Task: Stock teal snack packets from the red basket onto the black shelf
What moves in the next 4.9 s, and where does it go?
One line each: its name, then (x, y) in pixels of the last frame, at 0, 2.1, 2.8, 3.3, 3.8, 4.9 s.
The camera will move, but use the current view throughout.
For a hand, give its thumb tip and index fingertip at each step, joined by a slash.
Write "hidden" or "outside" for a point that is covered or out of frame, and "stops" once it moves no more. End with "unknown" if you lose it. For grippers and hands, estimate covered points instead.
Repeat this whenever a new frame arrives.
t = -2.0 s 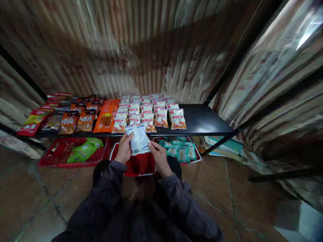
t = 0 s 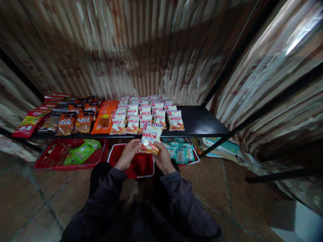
white snack packet with striped edges: (151, 138) (164, 122) (160, 124) stops
right hand: (154, 142)/(151, 138) (168, 124)/(169, 122) (164, 126)/(165, 124) (166, 125)/(167, 123) (166, 124)/(167, 122) (165, 124)/(167, 120)

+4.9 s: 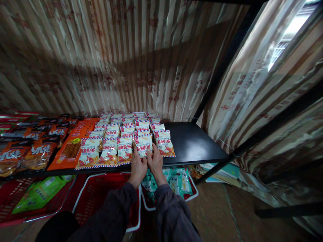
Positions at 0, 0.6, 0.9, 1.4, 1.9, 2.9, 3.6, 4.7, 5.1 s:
left hand: (143, 157)/(136, 145) (143, 157)/(136, 146) (144, 157)/(136, 145) (144, 157)/(139, 145) (143, 159)/(138, 146) (148, 154)/(148, 145) (150, 152)/(151, 142) stops
right hand: (149, 150)/(152, 143) (149, 150)/(152, 142) (150, 151)/(153, 142) (150, 154)/(152, 144) (148, 154)/(146, 144) (162, 145)/(172, 138) (158, 145)/(163, 138) stops

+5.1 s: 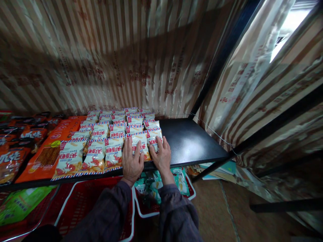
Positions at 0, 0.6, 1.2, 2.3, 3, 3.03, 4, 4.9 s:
left hand: (142, 154)/(141, 142) (144, 155)/(142, 144) (144, 155)/(142, 143) (144, 155)/(143, 143) (142, 154)/(140, 142) (142, 154)/(141, 142) (146, 163)/(146, 150) (145, 164)/(146, 152)
right hand: (152, 146)/(157, 137) (154, 146)/(162, 137) (154, 145)/(164, 136) (155, 143)/(163, 137) (155, 144)/(163, 137) (155, 144)/(163, 137) (153, 146)/(157, 137) (154, 144)/(158, 136)

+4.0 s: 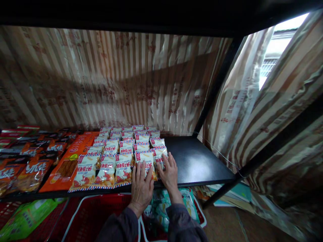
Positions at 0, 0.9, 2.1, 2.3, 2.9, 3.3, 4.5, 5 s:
white snack packet with striped edges: (161, 159) (161, 159) (162, 160) (162, 160) (163, 162) (164, 163) stops
right hand: (159, 163)/(162, 155) (159, 162)/(164, 154) (165, 162)/(169, 154) (165, 162)/(170, 154) (167, 157)/(173, 152) (167, 151)/(170, 145) (165, 148)/(162, 145) (163, 150)/(161, 146)

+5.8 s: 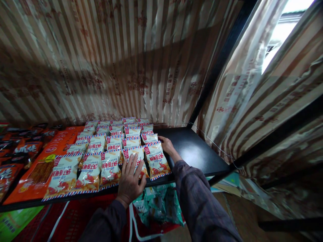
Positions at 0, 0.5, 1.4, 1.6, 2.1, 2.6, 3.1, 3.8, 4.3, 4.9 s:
left hand: (144, 174)/(144, 161) (143, 175)/(143, 161) (143, 174)/(144, 161) (143, 175)/(144, 161) (134, 183)/(135, 168) (95, 211)/(101, 189) (118, 183)/(122, 170) (124, 172)/(128, 161) (125, 170)/(128, 160) (122, 174)/(123, 161)
right hand: (158, 142)/(156, 137) (150, 161)/(156, 146) (153, 159)/(159, 147) (155, 163)/(162, 151) (144, 182)/(143, 167) (131, 173)/(131, 160) (130, 172)/(134, 158) (131, 170)/(132, 157) (132, 168)/(133, 156) (130, 170)/(133, 157)

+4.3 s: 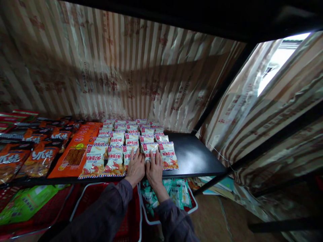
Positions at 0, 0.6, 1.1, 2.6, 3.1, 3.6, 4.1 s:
left hand: (144, 163)/(145, 155) (143, 165)/(143, 155) (134, 169)/(133, 155) (133, 168)/(134, 156) (135, 174)/(137, 163) (119, 174)/(120, 161) (111, 173)/(113, 162)
right hand: (149, 161)/(150, 152) (148, 163)/(152, 153) (143, 166)/(147, 155) (145, 170)/(147, 159) (138, 178)/(137, 165) (125, 178)/(125, 165) (115, 176)/(116, 164)

